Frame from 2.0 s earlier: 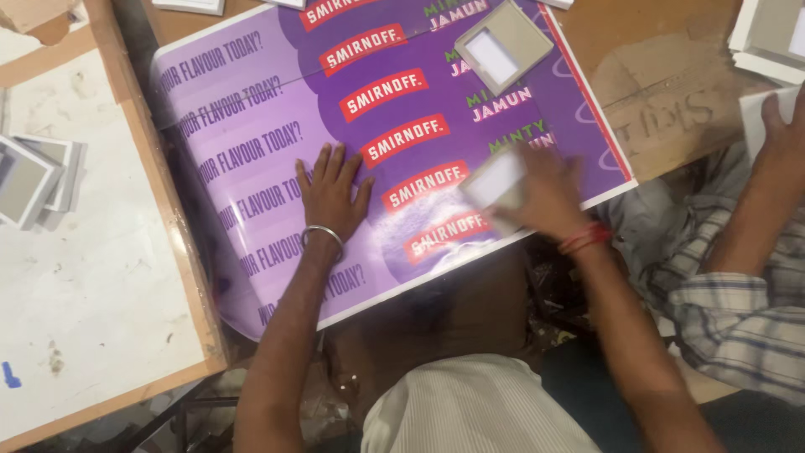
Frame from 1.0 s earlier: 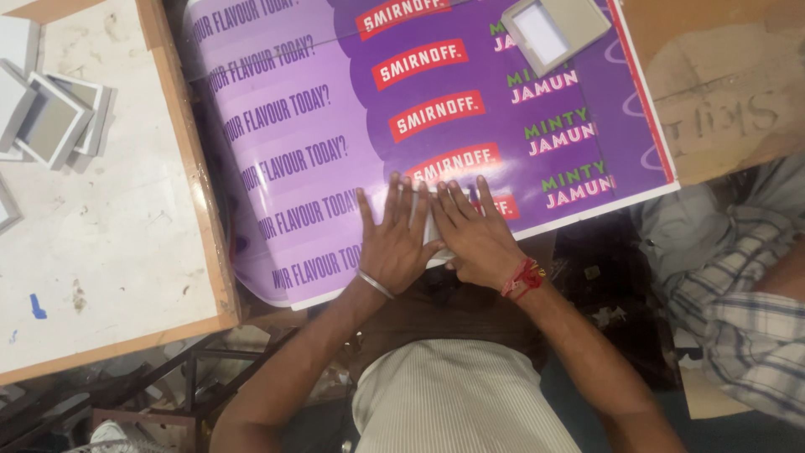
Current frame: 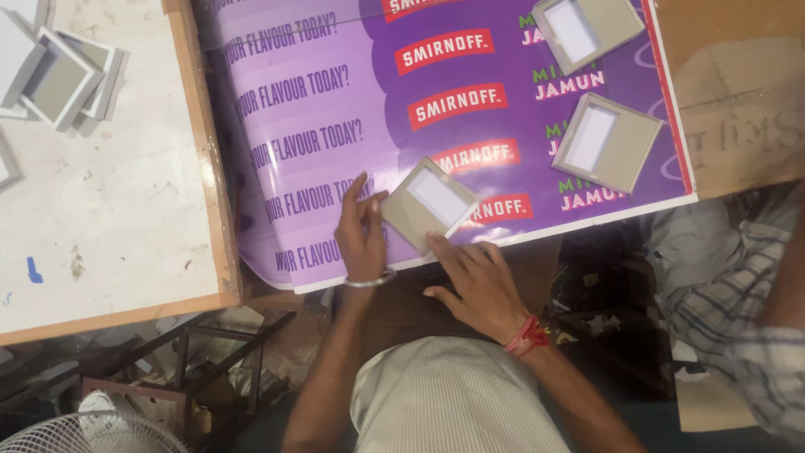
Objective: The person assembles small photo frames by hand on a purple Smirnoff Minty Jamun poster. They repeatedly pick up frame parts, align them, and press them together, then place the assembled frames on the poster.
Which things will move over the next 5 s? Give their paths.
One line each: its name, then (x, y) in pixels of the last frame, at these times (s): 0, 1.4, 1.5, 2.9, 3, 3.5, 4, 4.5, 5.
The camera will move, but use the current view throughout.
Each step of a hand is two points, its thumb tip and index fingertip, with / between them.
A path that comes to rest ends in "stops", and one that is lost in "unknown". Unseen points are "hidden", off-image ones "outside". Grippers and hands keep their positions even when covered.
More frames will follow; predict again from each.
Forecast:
small grey cardboard frame with white rim: (429, 206) (423, 221) stops
left hand: (380, 203)/(364, 177) (448, 235)/(389, 202) (449, 239)/(393, 201) (383, 127)/(359, 101) (393, 141)/(375, 112) (434, 276)/(414, 181) (436, 270)/(418, 183) (436, 274)/(415, 182) (436, 272)/(413, 177)
right hand: (425, 290)/(432, 226) (445, 244)/(422, 186) (444, 241)/(422, 185) (408, 268)/(427, 193) (410, 268)/(428, 192) (443, 234)/(460, 165) (383, 212)/(395, 149) (440, 239)/(461, 183) (433, 153)/(456, 106)

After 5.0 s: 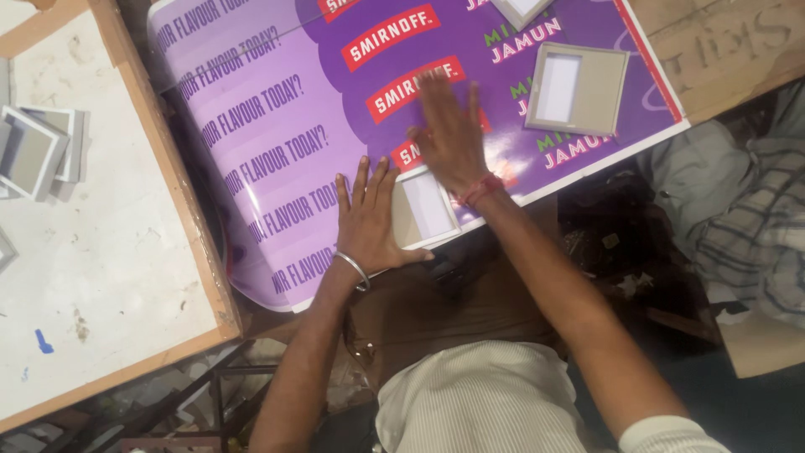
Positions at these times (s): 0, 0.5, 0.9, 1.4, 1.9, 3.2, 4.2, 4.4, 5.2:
small grey cardboard frame with white rim: (414, 211) (416, 208) (415, 205) (416, 204) (433, 244) hidden hidden hidden hidden
small grey cardboard frame with white rim: (521, 6) (521, 6) (521, 6) (521, 6) (521, 6) (435, 193) (402, 232) (413, 232) (398, 200)
left hand: (431, 259)/(390, 168) (427, 253)/(387, 168) (425, 251)/(387, 166) (427, 250)/(386, 166) (431, 274)/(401, 184) (398, 187)/(361, 159) (458, 243)/(398, 191) (462, 240)/(416, 182) (386, 202)/(368, 181)
right hand: (404, 140)/(420, 88) (450, 247)/(448, 211) (453, 230)/(452, 221) (455, 227)/(456, 226) (500, 212)/(496, 201) (423, 242)/(427, 208) (433, 245)/(429, 179) (431, 235)/(431, 176) (449, 205)/(453, 193)

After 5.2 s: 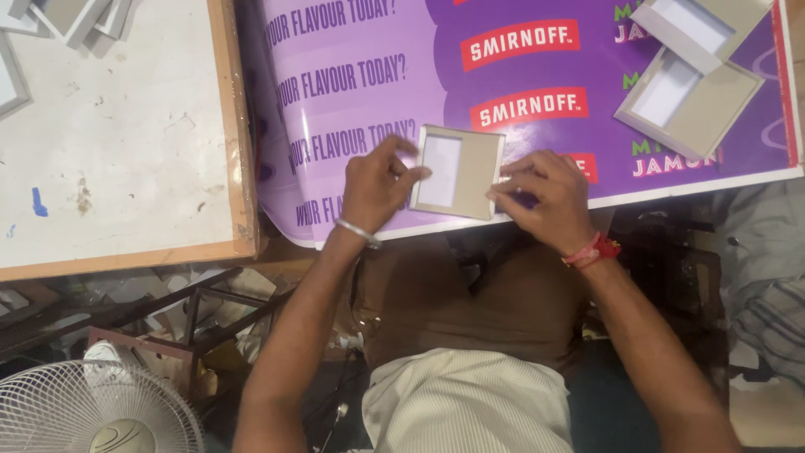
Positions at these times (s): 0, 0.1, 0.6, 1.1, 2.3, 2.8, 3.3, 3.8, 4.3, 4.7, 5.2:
small grey cardboard frame with white rim: (458, 172) (460, 167) (455, 194) (458, 191) (457, 211) (462, 199) (459, 202) (460, 203) (458, 200) (458, 203) (435, 179)
left hand: (427, 175)/(415, 148) (431, 177)/(417, 121) (434, 164)/(423, 160) (427, 234)/(416, 137) (428, 178)/(419, 171) (421, 164)/(424, 150) (425, 160)/(429, 156) (422, 168)/(430, 154) (491, 216)/(459, 151) (494, 221)/(460, 149) (437, 229)/(390, 189)
right hand: (492, 197)/(500, 186) (489, 187)/(504, 151) (476, 178)/(479, 152) (484, 210)/(490, 136) (486, 173)/(489, 157) (512, 169)/(505, 151) (508, 175)/(499, 169) (459, 259)/(483, 160) (474, 250)/(475, 169) (467, 243)/(474, 169) (426, 249)/(469, 185)

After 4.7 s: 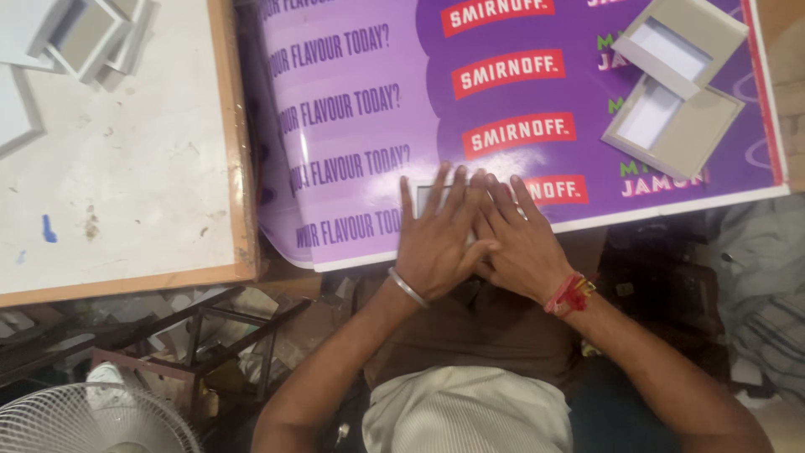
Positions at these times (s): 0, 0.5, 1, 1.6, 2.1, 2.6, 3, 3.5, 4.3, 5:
small grey cardboard frame with white rim: (454, 224) (430, 201) (443, 209) (441, 216) (441, 216) (441, 224) outside outside hidden hidden
small grey cardboard frame with white rim: (672, 126) (672, 126) (672, 126) (672, 126) (672, 126) (672, 126) (672, 126) (679, 148) (479, 217) (467, 209)
left hand: (490, 241)/(454, 172) (434, 251)/(388, 212) (436, 198)/(430, 142) (469, 220)/(434, 170) (418, 186)/(399, 176) (453, 267)/(437, 187) (446, 147)/(430, 46) (491, 244)/(486, 184) (456, 257)/(420, 221) (473, 251)/(453, 166)
right hand: (464, 262)/(469, 191) (424, 270)/(464, 207) (464, 252)/(447, 159) (454, 253)/(454, 175) (449, 264)/(451, 187) (452, 262)/(465, 202) (481, 220)/(504, 177) (620, 183)/(653, 149) (495, 241)/(521, 189) (467, 255)/(483, 172)

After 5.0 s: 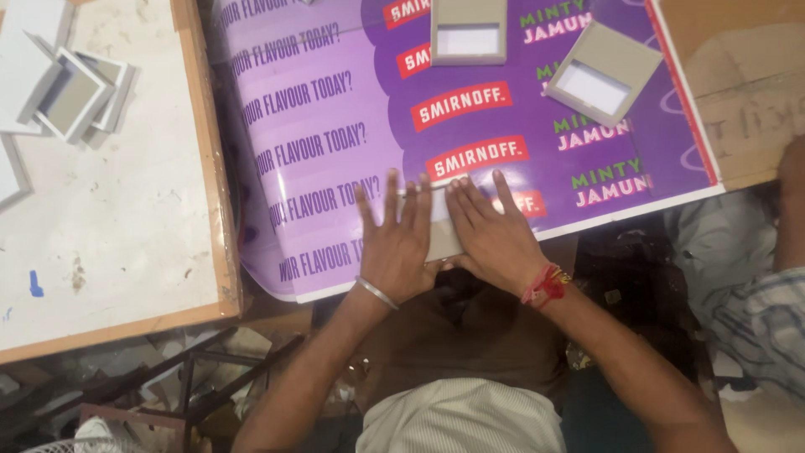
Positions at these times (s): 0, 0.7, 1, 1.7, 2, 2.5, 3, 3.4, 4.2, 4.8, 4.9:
small grey cardboard frame with white rim: (440, 221) (440, 213) (442, 218) (447, 223) (441, 226) (449, 231) (442, 219) (443, 226) (438, 231) (425, 216) (424, 219)
left hand: (450, 262)/(422, 181) (456, 256)/(404, 177) (447, 258)/(428, 203) (421, 199)/(425, 150) (451, 240)/(430, 186) (455, 239)/(446, 183) (455, 242)/(439, 183) (406, 221)/(366, 185) (445, 257)/(383, 219) (426, 259)/(381, 230) (408, 250)/(373, 225)
right hand: (446, 265)/(452, 185) (452, 254)/(450, 169) (439, 245)/(449, 173) (466, 269)/(446, 194) (459, 268)/(428, 191) (472, 252)/(449, 191) (461, 248)/(453, 191) (461, 285)/(464, 185) (470, 276)/(434, 193) (432, 262)/(452, 196) (420, 273)/(450, 210)

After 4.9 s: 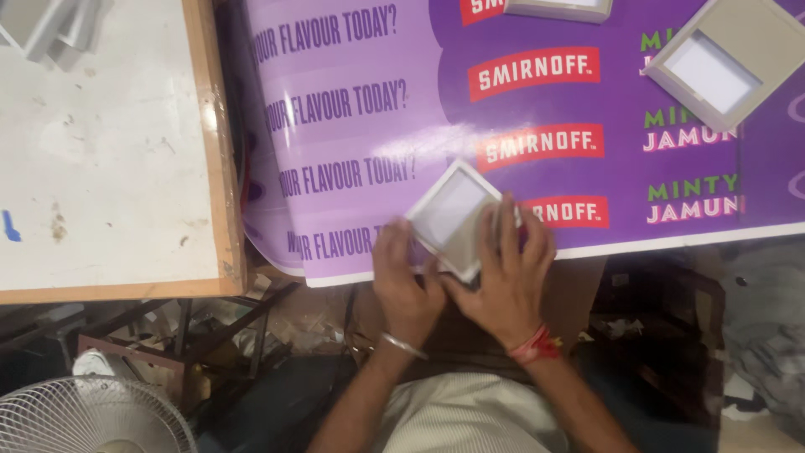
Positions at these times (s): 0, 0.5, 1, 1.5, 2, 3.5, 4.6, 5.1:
small grey cardboard frame with white rim: (462, 219) (450, 235) (447, 236) (449, 235) (439, 181) hidden hidden hidden
small grey cardboard frame with white inset: (729, 59) (729, 59) (729, 59) (729, 59) (729, 59) (740, 76) (516, 229) (505, 226)
small grey cardboard frame with white inset: (558, 6) (558, 6) (558, 6) (558, 6) (558, 6) (504, 155) (445, 107) (445, 107)
left hand: (436, 247)/(402, 220) (459, 267)/(411, 201) (480, 276)/(411, 217) (465, 265)/(397, 206) (427, 220)/(440, 135) (481, 207)/(458, 129) (492, 208)/(498, 147) (493, 214)/(475, 167)
right hand: (444, 272)/(492, 211) (480, 293)/(418, 213) (456, 273)/(433, 201) (451, 271)/(471, 190) (483, 284)/(527, 177) (647, 130)/(727, 86) (516, 218)/(546, 150) (526, 205)/(522, 172)

